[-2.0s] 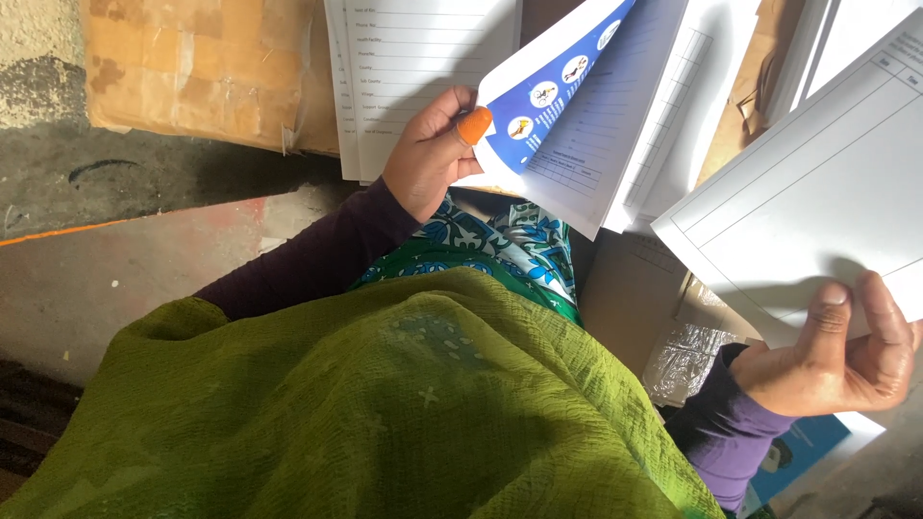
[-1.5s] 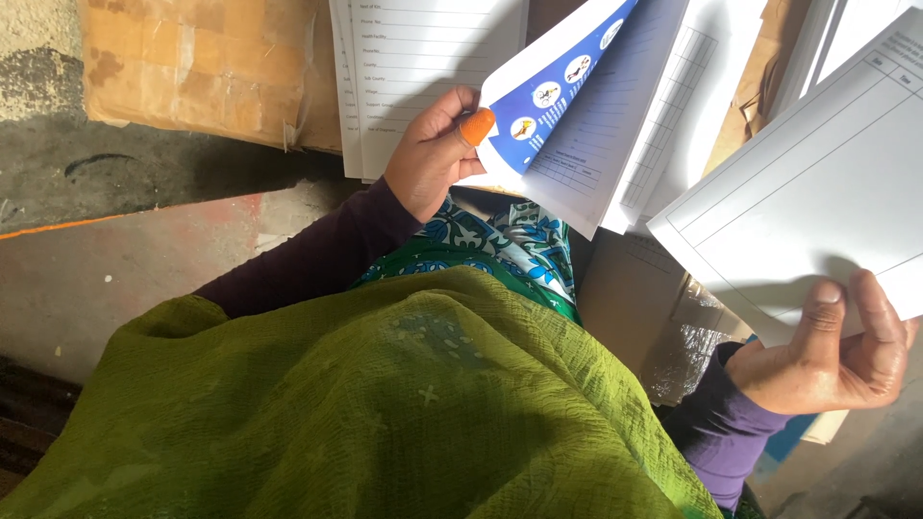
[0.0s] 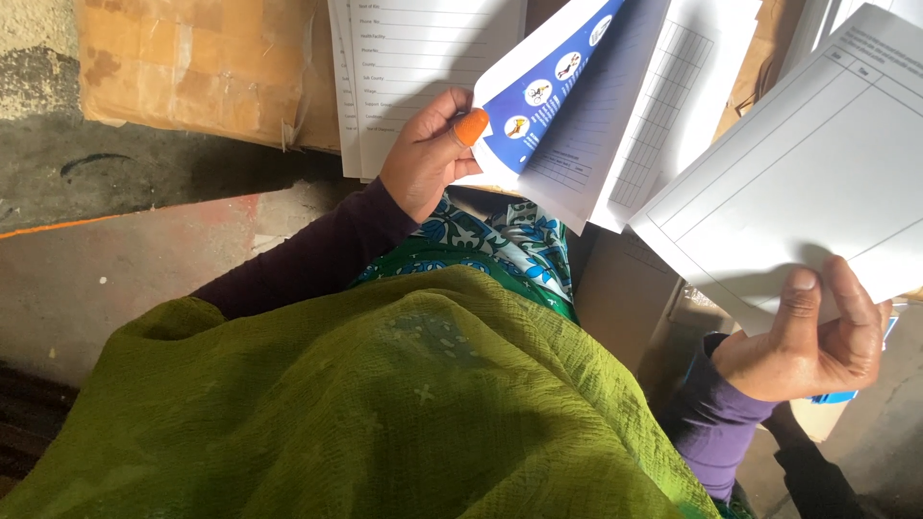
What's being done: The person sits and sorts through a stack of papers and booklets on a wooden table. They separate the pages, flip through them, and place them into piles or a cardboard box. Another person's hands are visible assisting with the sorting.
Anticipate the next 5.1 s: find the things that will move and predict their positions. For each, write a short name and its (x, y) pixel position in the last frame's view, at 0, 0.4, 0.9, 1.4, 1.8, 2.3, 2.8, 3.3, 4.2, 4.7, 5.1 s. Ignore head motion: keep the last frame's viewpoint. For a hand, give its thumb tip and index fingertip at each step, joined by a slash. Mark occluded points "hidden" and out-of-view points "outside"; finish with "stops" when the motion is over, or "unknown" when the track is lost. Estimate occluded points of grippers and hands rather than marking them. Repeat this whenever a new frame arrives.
white booklet with lined cover and blue inner page: (598, 101) (569, 100) (578, 97) (618, 127) (543, 154) (416, 134) (461, 101) stops
folded white insert with printed table: (800, 173) (749, 129) (622, 110) hidden hidden hidden hidden hidden hidden hidden hidden
white booklet with lined cover and blue inner page: hidden hidden hidden hidden (679, 172) (679, 172) (709, 214) (738, 285) (767, 313) (735, 300) (745, 315)
left hand: (482, 116)/(488, 117) (447, 107)/(467, 89) (437, 113)/(454, 93) (542, 208)/(559, 182) (470, 149)/(482, 108) (419, 87)/(445, 69) (561, 100)/(590, 82) (605, 253)/(628, 211) (568, 189)/(573, 186) (563, 255)/(589, 235) (557, 209)/(578, 182)
right hand: (803, 270)/(840, 270) (742, 200)/(764, 176) (645, 140)/(662, 128) (608, 163)/(646, 140) (610, 200)/(654, 150) (749, 196)/(754, 182) (702, 228)/(720, 214) (658, 252)/(658, 277) (621, 248)/(721, 212) (599, 242)/(609, 237) (604, 241)/(625, 247)

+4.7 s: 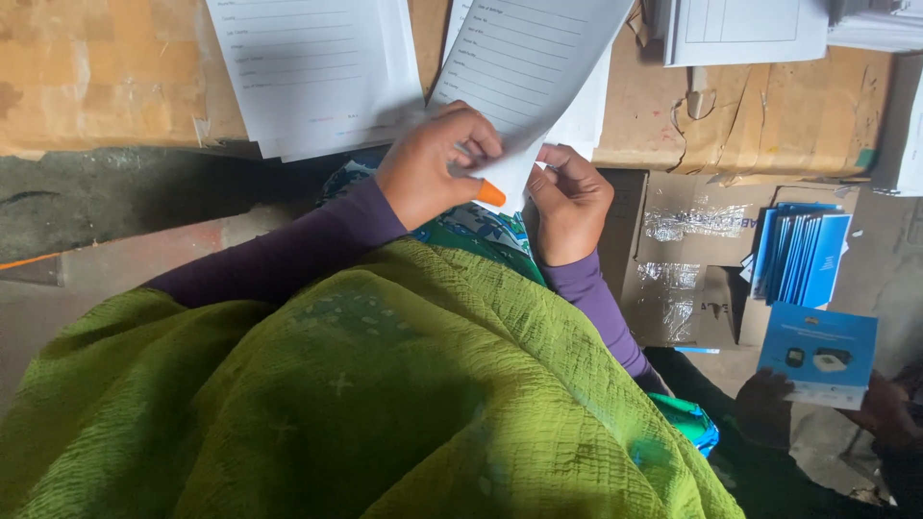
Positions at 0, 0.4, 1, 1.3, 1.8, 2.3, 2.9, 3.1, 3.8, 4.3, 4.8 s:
white booklet with lined cover and blue inner page: (526, 79) (539, 92) hidden hidden hidden (733, 60) (710, 62) (708, 65) (599, 85) (526, 47) (465, 44)
folded white insert with printed table: (750, 26) (750, 26) (750, 26) (750, 26) (750, 26) (750, 26) (750, 26) (750, 26) (750, 26) outside (672, 1)
left hand: (479, 181)/(496, 153) (460, 133)/(470, 99) (457, 157)/(479, 114) (463, 156)/(486, 131) (481, 165)/(473, 136) (482, 161)/(470, 133) (482, 164)/(474, 137) (482, 162)/(472, 137) (476, 135)/(483, 93) (422, 112)/(377, 41) (377, 92)/(378, 64)
right hand: (511, 162)/(520, 155) (519, 162)/(539, 165) (564, 166)/(588, 186) (589, 163)/(607, 189) (612, 175)/(633, 189) (617, 177)/(633, 192) (613, 178)/(630, 192) (612, 173)/(630, 189) (707, 64)/(704, 61) (710, 16)/(708, 24) (771, 20)/(791, 42)

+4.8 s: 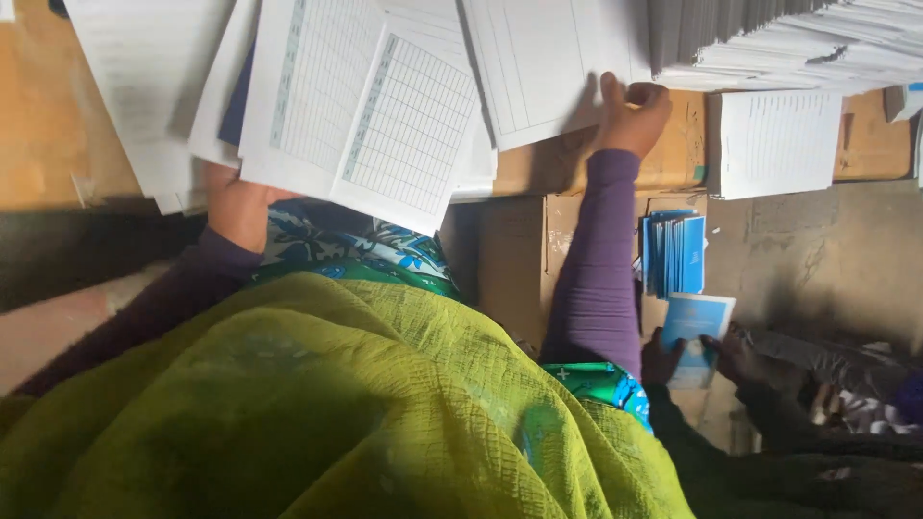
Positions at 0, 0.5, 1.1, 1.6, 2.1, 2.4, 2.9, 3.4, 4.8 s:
white booklet with lined cover and blue inner page: (353, 112) (330, 106) (345, 128) (351, 128) (349, 125) (351, 130) (413, 143) (181, 101) (159, 130)
folded white insert with printed table: (537, 58) (531, 62) (536, 254) (523, 266) (421, 158) (413, 150) hidden hidden hidden
white booklet with lined cover and blue inner page: (404, 64) (404, 64) (404, 64) (404, 64) (404, 64) (404, 64) (404, 64) (404, 64) (415, 128)
left hand: (279, 142)/(278, 116) (270, 151)/(280, 117) (270, 160)/(281, 131) (275, 171)/(292, 148) (296, 181)/(315, 161) (306, 182)/(323, 162) (343, 192)/(345, 166) (159, 111)/(146, 71) (446, 184)/(413, 149)
right hand: (611, 73)/(628, 90) (579, 115)/(601, 106) (566, 235)/(580, 210) (567, 237)/(572, 211) (489, 207)/(503, 199) (474, 203)/(489, 198) (453, 206)/(463, 203) (546, 89)/(546, 81) (470, 178)/(468, 163)

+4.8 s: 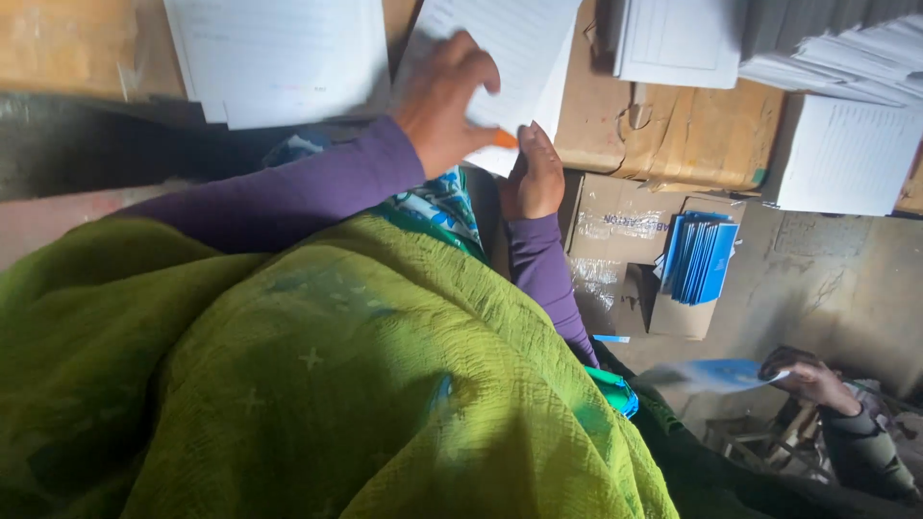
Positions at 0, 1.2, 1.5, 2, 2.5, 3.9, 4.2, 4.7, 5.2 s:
white booklet with lined cover and blue inner page: (490, 72) (464, 89) (488, 87) (504, 98) (505, 104) (503, 110) (506, 111) (512, 112) (518, 96)
left hand: (511, 140)/(488, 94) (395, 64)/(400, 69) (393, 78)/(409, 85) (401, 103)/(417, 108) (402, 111)/(416, 112) (455, 163)/(479, 153) (456, 161)/(483, 148) (452, 156)/(483, 133) (438, 134)/(469, 105)
right hand: (527, 139)/(526, 124) (510, 136)/(546, 98) (502, 155)/(510, 145) (521, 168)/(524, 163) (520, 173)/(525, 166) (534, 185)/(544, 148) (536, 186)/(546, 149) (558, 181)/(560, 147) (547, 171)/(571, 131)

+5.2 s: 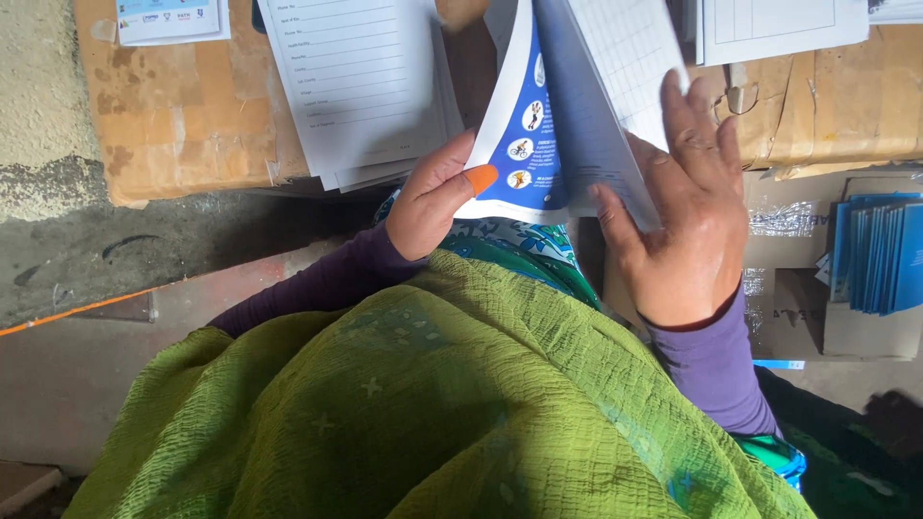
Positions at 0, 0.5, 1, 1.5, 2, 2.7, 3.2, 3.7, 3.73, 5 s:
white booklet with lined cover and blue inner page: (565, 115) (565, 119) (577, 109) (567, 111) (557, 112) (551, 113) (545, 82) (548, 69) (547, 70) (491, 68)
folded white insert with printed table: (785, 24) (785, 24) (785, 24) (785, 24) (785, 24) (785, 24) (785, 24) (785, 24) (785, 24) outside
left hand: (491, 166)/(519, 134) (460, 161)/(491, 134) (437, 156)/(463, 124) (434, 148)/(459, 118) (434, 153)/(458, 119) (437, 154)/(462, 114) (489, 180)/(478, 97) (490, 141)/(482, 165) (484, 138)/(479, 162) (418, 114)/(451, 86)
right hand: (602, 183)/(625, 137) (690, 186)/(700, 146) (793, 61)/(798, 58) (756, 16)/(756, 9) (727, 43)/(730, 32) (685, 72)/(701, 50) (626, 125)/(651, 74) (643, 79)/(614, 71) (670, 58)/(655, 44) (718, 67)/(735, 61)

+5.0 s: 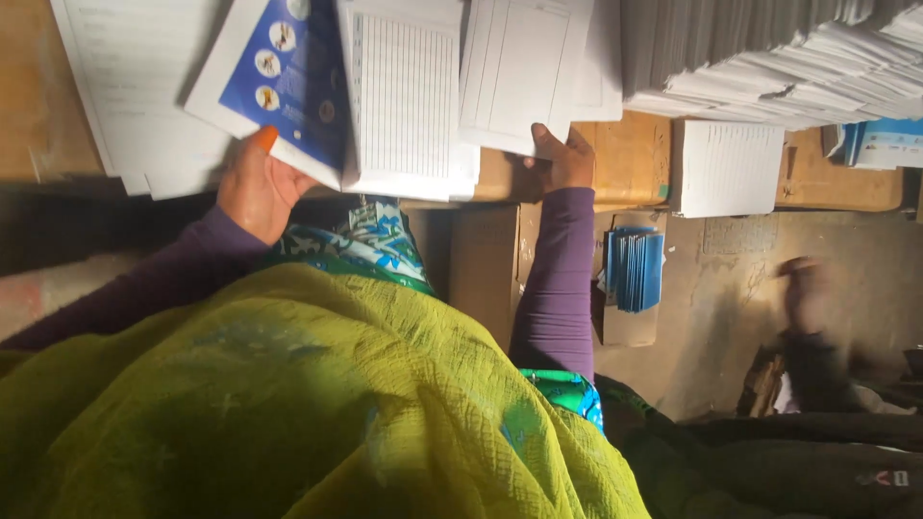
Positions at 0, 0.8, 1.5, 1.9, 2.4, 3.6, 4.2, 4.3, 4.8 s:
white booklet with lined cover and blue inner page: (346, 89) (342, 81) (340, 91) (335, 105) (371, 109) (175, 78) stops
folded white insert with printed table: (519, 69) (524, 216) (567, 141) (431, 138) (453, 140) hidden hidden hidden hidden
bunch of folded white inserts: (597, 55) (597, 55) (597, 55) (597, 55) (597, 55) (597, 55) (526, 56) (488, 92) (562, 295)
left hand: (264, 124)/(302, 100) (271, 128)/(305, 99) (268, 131)/(294, 113) (270, 128)/(300, 115) (272, 145)/(316, 122) (181, 106)/(163, 83) (518, 90)/(487, 61) (485, 109)/(460, 64) (399, 216)/(431, 202)
right hand: (534, 124)/(545, 122) (596, 235)/(587, 178) (545, 186)/(570, 173) (451, 192)/(468, 174) (439, 197)/(451, 180) (544, 104)/(555, 106) (503, 144)/(518, 117) (455, 192)/(466, 161) (513, 211)/(482, 180)

